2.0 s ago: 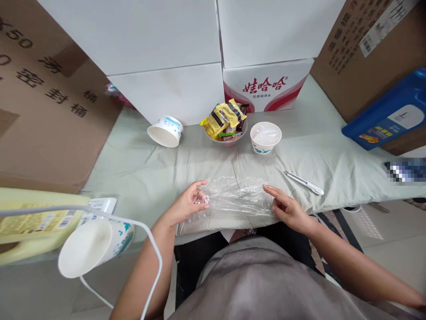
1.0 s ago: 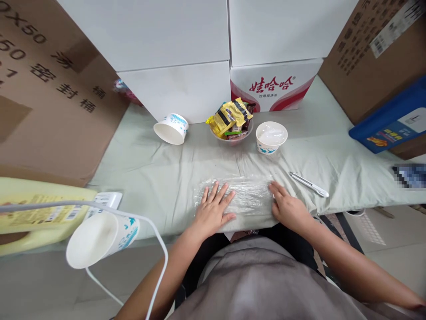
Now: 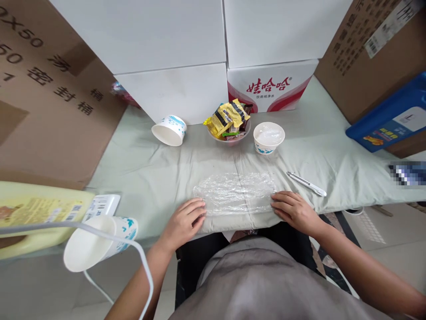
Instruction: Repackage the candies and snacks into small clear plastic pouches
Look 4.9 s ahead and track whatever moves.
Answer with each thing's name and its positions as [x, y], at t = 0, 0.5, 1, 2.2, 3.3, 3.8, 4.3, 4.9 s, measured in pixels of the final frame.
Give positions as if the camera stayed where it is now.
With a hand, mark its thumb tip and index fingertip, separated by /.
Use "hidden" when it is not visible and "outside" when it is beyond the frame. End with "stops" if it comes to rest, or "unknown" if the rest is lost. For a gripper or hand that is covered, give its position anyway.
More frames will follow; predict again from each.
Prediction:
clear plastic film sheet: [237, 194] [238, 191] [240, 189] [238, 191] [243, 187] [247, 193] [242, 188] [241, 188]
left hand: [203, 216]/[207, 214] [200, 191]/[201, 188] [215, 190]/[213, 181] [249, 209]/[243, 194] [239, 193]/[245, 189] [244, 200]/[247, 199] [236, 194]/[242, 181] [234, 190]/[238, 188]
right hand: [277, 210]/[270, 207] [277, 187]/[274, 188] [267, 183]/[269, 177] [240, 175]/[236, 173] [252, 211]/[246, 204] [253, 212]/[247, 213] [246, 180]/[248, 181] [249, 186]/[241, 186]

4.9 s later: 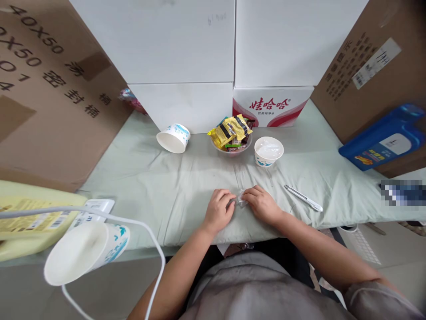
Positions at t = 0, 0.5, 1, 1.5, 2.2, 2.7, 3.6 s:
white paper cup with blue print: [268, 152] [267, 149] [327, 137] [315, 101] [315, 101] [315, 101] hidden
bowl of yellow snack packets: [232, 136] [232, 136] [232, 136] [232, 136] [242, 138] [305, 133] hidden
right hand: [248, 198]/[240, 198] [257, 160]/[261, 154] [330, 141]/[328, 140] [271, 140]/[268, 129] [257, 151]/[256, 147] [314, 150]/[314, 147] unknown

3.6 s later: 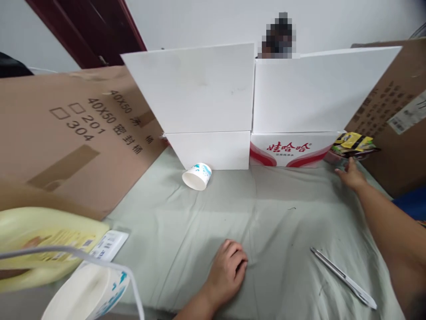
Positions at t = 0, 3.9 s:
white paper cup with blue print: [198, 177] [284, 189]

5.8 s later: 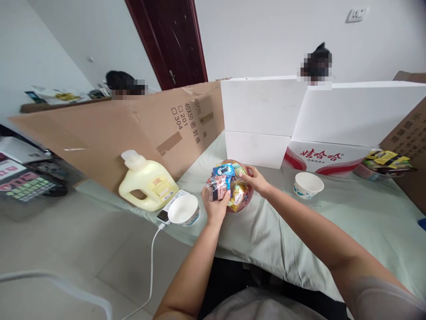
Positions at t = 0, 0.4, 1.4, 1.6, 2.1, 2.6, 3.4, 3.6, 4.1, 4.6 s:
pink plastic plate: [236, 187] [232, 173] [235, 166] [236, 167] [272, 169] [272, 173] [272, 180] [272, 180] [272, 180] [278, 179]
wrapped yellow snack bundle: hidden hidden [240, 191] [240, 191] [240, 191] [240, 191] [249, 203] [250, 198] [245, 210] [245, 211]
left hand: [226, 191]/[215, 184] [223, 191]/[211, 186] [233, 206]/[219, 195] [233, 208]/[221, 196] [233, 211]/[229, 199] [228, 217]/[222, 204] [216, 214]/[215, 207] [217, 214]/[218, 206] [245, 186]/[248, 166] [245, 177]/[247, 169]
right hand: [238, 174]/[243, 167] [223, 163]/[232, 153] [231, 177]/[231, 160] [234, 176]/[234, 161] [281, 170]/[292, 165] unknown

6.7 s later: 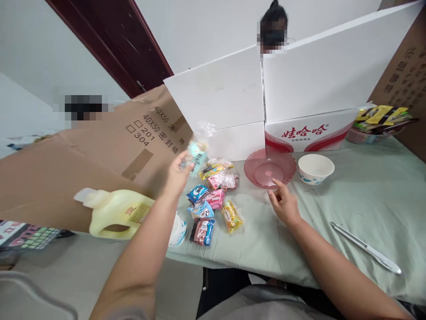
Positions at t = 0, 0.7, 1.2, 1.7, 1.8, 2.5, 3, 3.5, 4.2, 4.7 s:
mint green and yellow snack packets: hidden [274, 212] [284, 217] [283, 215] [280, 214] [282, 220] [280, 220] [283, 218] [291, 234] [257, 163]
clear plastic film sheet: hidden [275, 214] [286, 220] [284, 220] [281, 218] [286, 220] [284, 222] [295, 231] [300, 233] [278, 202]
right hand: [270, 192]/[272, 180] [290, 226]/[279, 218] [309, 230]/[304, 218] [297, 228]/[293, 221] [287, 230]/[282, 223] [323, 230]/[318, 228] [303, 228]/[299, 214] [291, 218]/[286, 205] [302, 197]/[300, 197] [301, 198]/[299, 198]

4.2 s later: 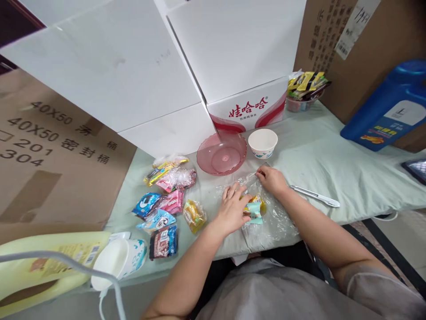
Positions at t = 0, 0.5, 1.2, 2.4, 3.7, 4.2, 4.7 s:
mint green and yellow snack packets: [254, 210] [207, 152] [220, 151] stops
clear plastic film sheet: [261, 206] [238, 185] [254, 209] [257, 216] [251, 213] [250, 211] [251, 209]
left hand: [251, 216]/[253, 200] [203, 151]/[196, 149] [256, 260]/[257, 242] [250, 221]/[245, 215] [223, 258]/[235, 254] [214, 216]/[216, 219] [220, 210]/[216, 203]
right hand: [257, 174]/[256, 174] [257, 175]/[256, 175] [257, 174]/[256, 169] [265, 210]/[270, 204] [301, 240]/[284, 225] [294, 207]/[288, 212] [282, 192]/[283, 183]

